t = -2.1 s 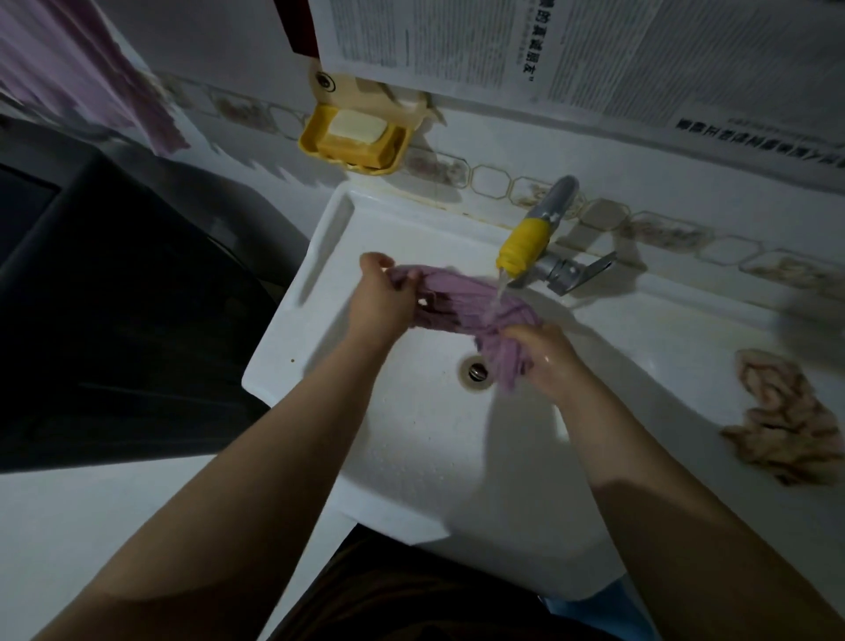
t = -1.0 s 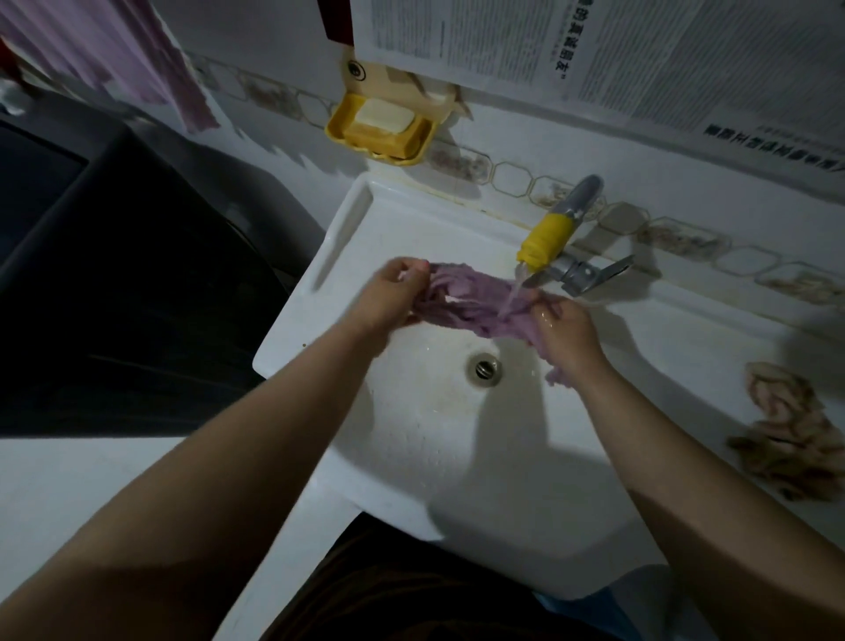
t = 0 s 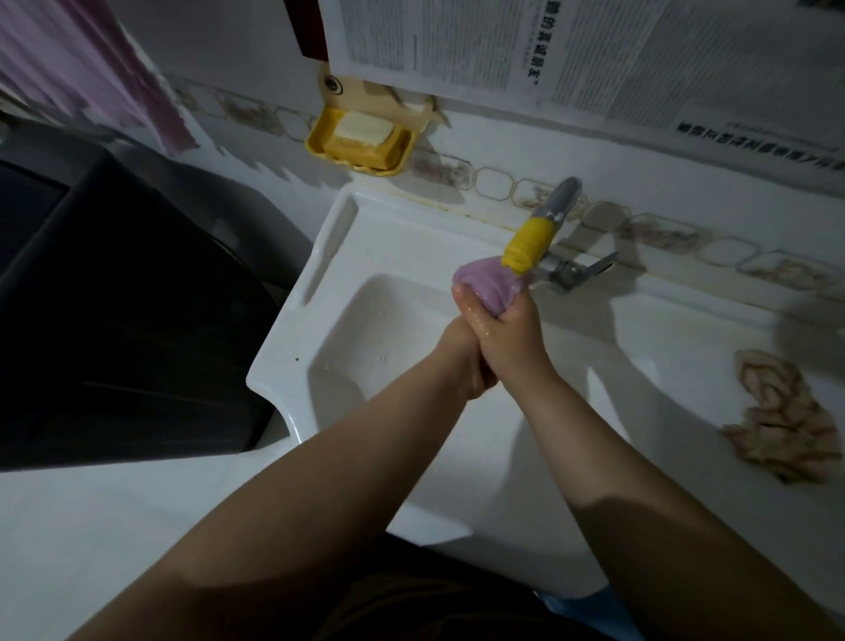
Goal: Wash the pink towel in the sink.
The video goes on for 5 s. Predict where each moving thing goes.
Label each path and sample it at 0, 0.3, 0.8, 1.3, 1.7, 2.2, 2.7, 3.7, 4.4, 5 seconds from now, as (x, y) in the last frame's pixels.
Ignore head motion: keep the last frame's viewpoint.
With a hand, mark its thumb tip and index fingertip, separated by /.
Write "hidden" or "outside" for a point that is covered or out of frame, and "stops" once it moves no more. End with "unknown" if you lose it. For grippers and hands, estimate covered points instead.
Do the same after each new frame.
pink towel: (486, 282) (492, 270) (518, 346) (500, 318) (472, 340) (463, 357) (504, 346) (447, 374) (503, 406) (458, 352)
right hand: (457, 288)/(473, 270) (475, 252)/(480, 265) (542, 289)/(543, 318) (538, 272)/(596, 235) (508, 402)/(510, 390) (466, 390)/(460, 368) (556, 361)/(557, 348) (498, 402)/(498, 330) (463, 400)/(494, 398) (519, 390)/(528, 314)

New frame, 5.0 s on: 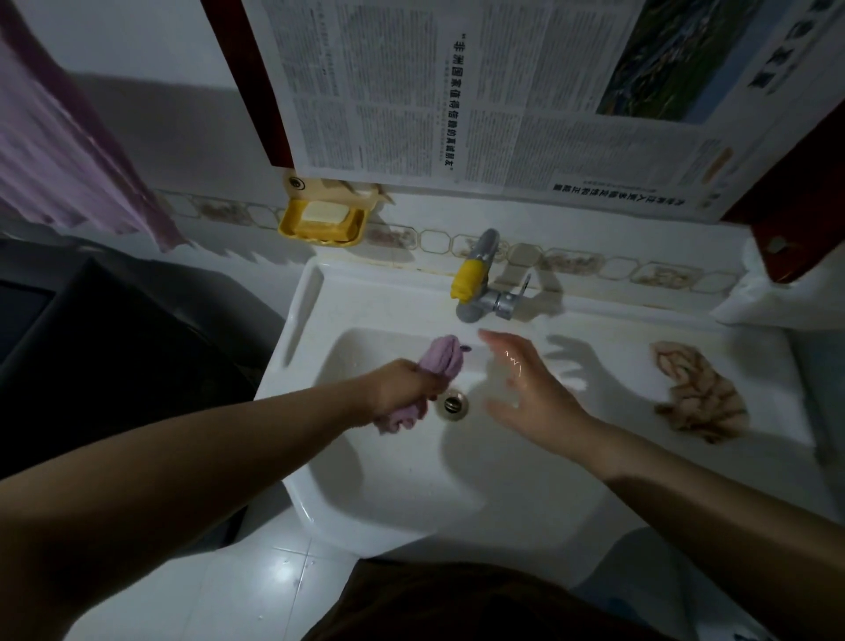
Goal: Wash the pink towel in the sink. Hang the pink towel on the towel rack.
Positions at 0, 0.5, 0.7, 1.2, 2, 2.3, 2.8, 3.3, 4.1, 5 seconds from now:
pink towel: (429, 374) (452, 417) (460, 398) (454, 383) (478, 391) (490, 386) (488, 374) (459, 381) (349, 334) (182, 356)
left hand: (448, 380)/(436, 407) (486, 444)/(471, 437) (453, 398)/(442, 378) (462, 360)/(457, 348) (484, 375)/(508, 407) (487, 376)/(520, 404) (510, 355)/(479, 365) (487, 309)/(448, 321) (339, 283)/(345, 316) outside/(107, 236)
right hand: (483, 397)/(479, 333) (492, 401)/(468, 374) (462, 402)/(465, 401) (434, 413)/(468, 406) (486, 372)/(479, 333) (512, 345)/(499, 342) (481, 398)/(494, 398) (436, 380)/(452, 374) (332, 347)/(358, 321) (213, 257)/(176, 282)

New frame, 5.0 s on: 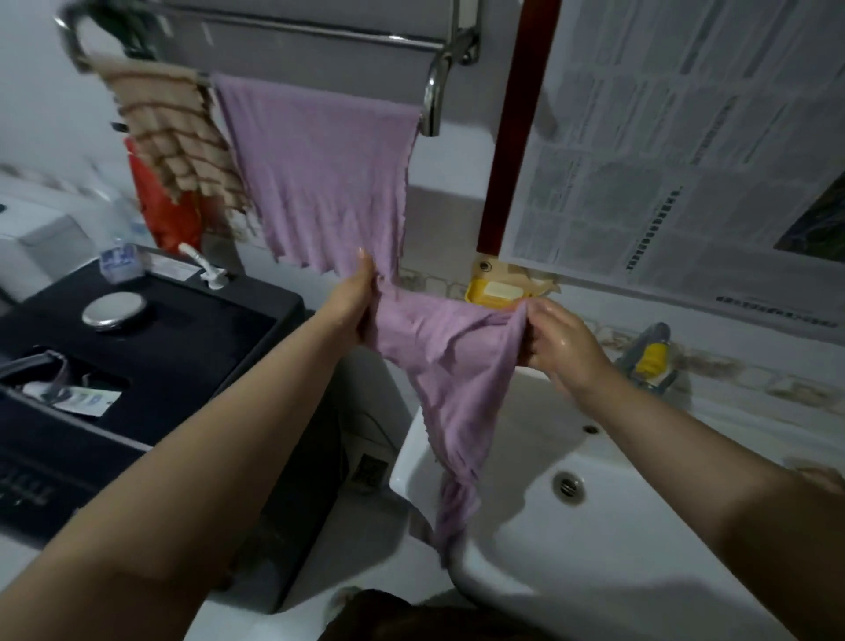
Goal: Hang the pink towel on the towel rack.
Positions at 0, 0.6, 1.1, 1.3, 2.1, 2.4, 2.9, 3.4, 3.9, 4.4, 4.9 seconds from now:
pink towel: (456, 377) (331, 283) (286, 330) (284, 301) (268, 206) (236, 69) (304, 72) (314, 52) (333, 56) (334, 65) (294, 48)
left hand: (365, 247)/(397, 283) (212, 141)/(226, 138) (254, 260)/(275, 260) (248, 244)/(264, 202) (295, 103)/(294, 42) outside (273, 20)/outside outside (306, 24)/outside (283, 4)/(289, 7) outside
right hand: (520, 306)/(498, 318) (339, 195)/(372, 218) (324, 272)/(338, 292) (293, 237)/(284, 214) (209, 274)/(243, 295) (295, 148)/(306, 103) (328, 92)/(357, 113) (339, 14)/(330, 23) (340, 38)/(366, 11) outside/(378, 19) (350, 4)/(338, 14)

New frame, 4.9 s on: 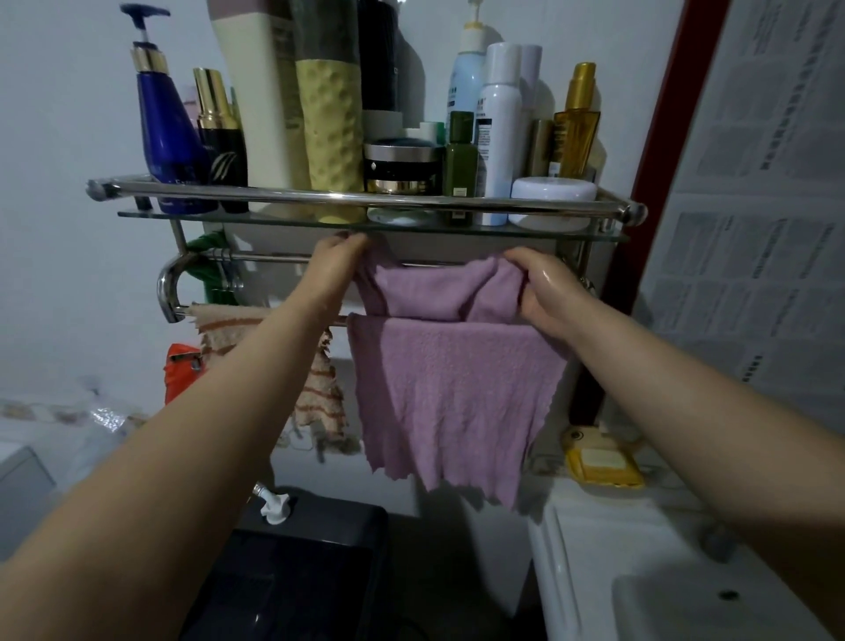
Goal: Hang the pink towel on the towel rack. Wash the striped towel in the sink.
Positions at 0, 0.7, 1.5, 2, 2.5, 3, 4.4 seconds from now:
pink towel: (440, 289) (439, 285) (444, 288) (419, 285) (431, 283) (429, 291) (604, 408)
left hand: (367, 244)/(375, 253) (401, 249)/(382, 240) (379, 284)/(377, 298) (348, 259)/(355, 241) (343, 241)/(348, 248) (378, 263)/(356, 260) (660, 416)/(657, 389)
right hand: (500, 255)/(485, 262) (489, 242)/(497, 239) (509, 239)/(518, 242) (484, 277)/(498, 302) (526, 246)/(521, 245) (482, 279)/(488, 268) (679, 404)/(664, 377)

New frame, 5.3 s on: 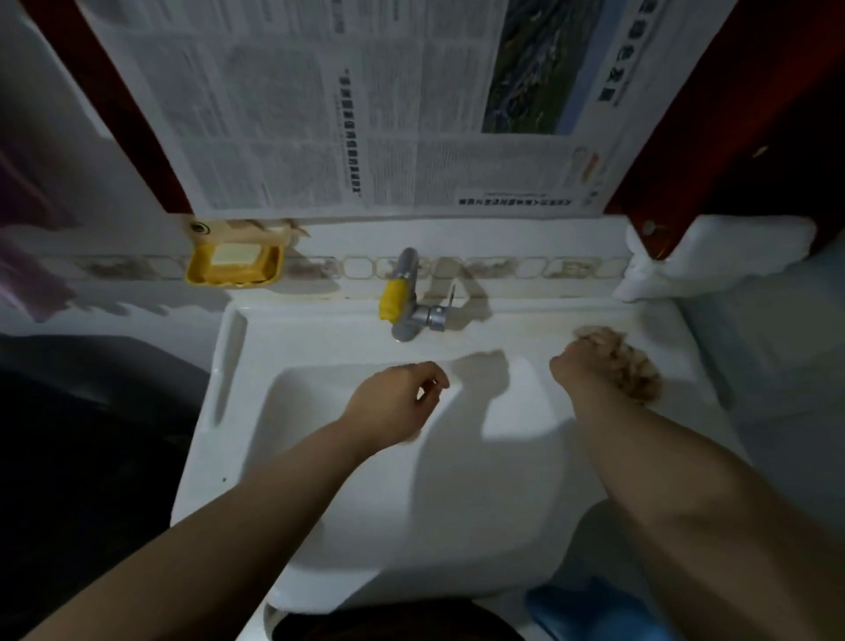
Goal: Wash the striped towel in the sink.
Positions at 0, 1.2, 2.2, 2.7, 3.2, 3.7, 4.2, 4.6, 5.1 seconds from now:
beige striped towel: (621, 363) (399, 432) (397, 366) (393, 359) (383, 383) (393, 413) (393, 410) (389, 404) (389, 370)
left hand: (436, 385)/(446, 382) (417, 382)/(415, 391) (376, 346)/(403, 345) (389, 344)/(406, 337) (368, 358)/(382, 371) (377, 342)/(396, 354) (382, 347)/(402, 356) (382, 349)/(402, 378) (368, 381)/(366, 399)
right hand: (563, 362)/(572, 354) (415, 353)/(428, 374) (447, 307)/(450, 314) (449, 285)/(444, 309) (400, 331)/(396, 344) (378, 333)/(377, 353) (378, 335)/(377, 354) (381, 333)/(384, 352) (430, 312)/(427, 336)

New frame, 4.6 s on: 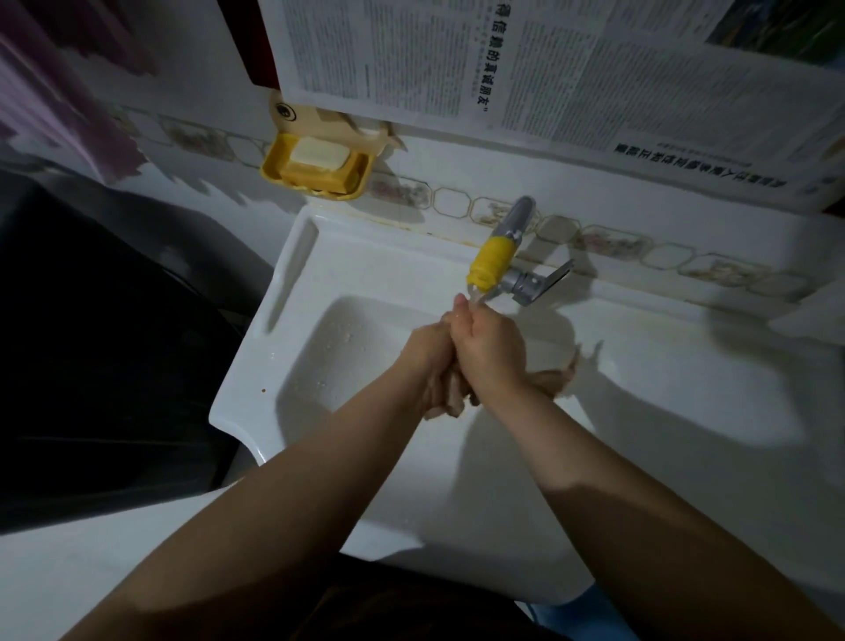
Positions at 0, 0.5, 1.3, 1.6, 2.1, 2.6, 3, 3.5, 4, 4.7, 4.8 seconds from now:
beige striped towel: (452, 390) (462, 347) (467, 399) (447, 397) (444, 366) (458, 355) (448, 398) (455, 364) (478, 348) (469, 364) (474, 359)
left hand: (456, 310)/(470, 352) (430, 345)/(422, 360) (460, 291)/(479, 331) (455, 305)/(468, 321) (443, 259)/(455, 308) (425, 299)/(441, 335) (447, 294)/(462, 315) (448, 286)/(462, 328) (461, 303)/(460, 336) (456, 284)/(478, 313) (464, 276)/(479, 306)
right hand: (461, 293)/(457, 314) (526, 283)/(512, 310) (470, 281)/(460, 309) (461, 285)/(459, 309) (438, 336)/(450, 363) (482, 281)/(473, 312) (454, 293)/(446, 327) (465, 290)/(436, 332) (491, 261)/(476, 281) (462, 272)/(471, 296) (467, 272)/(478, 296)

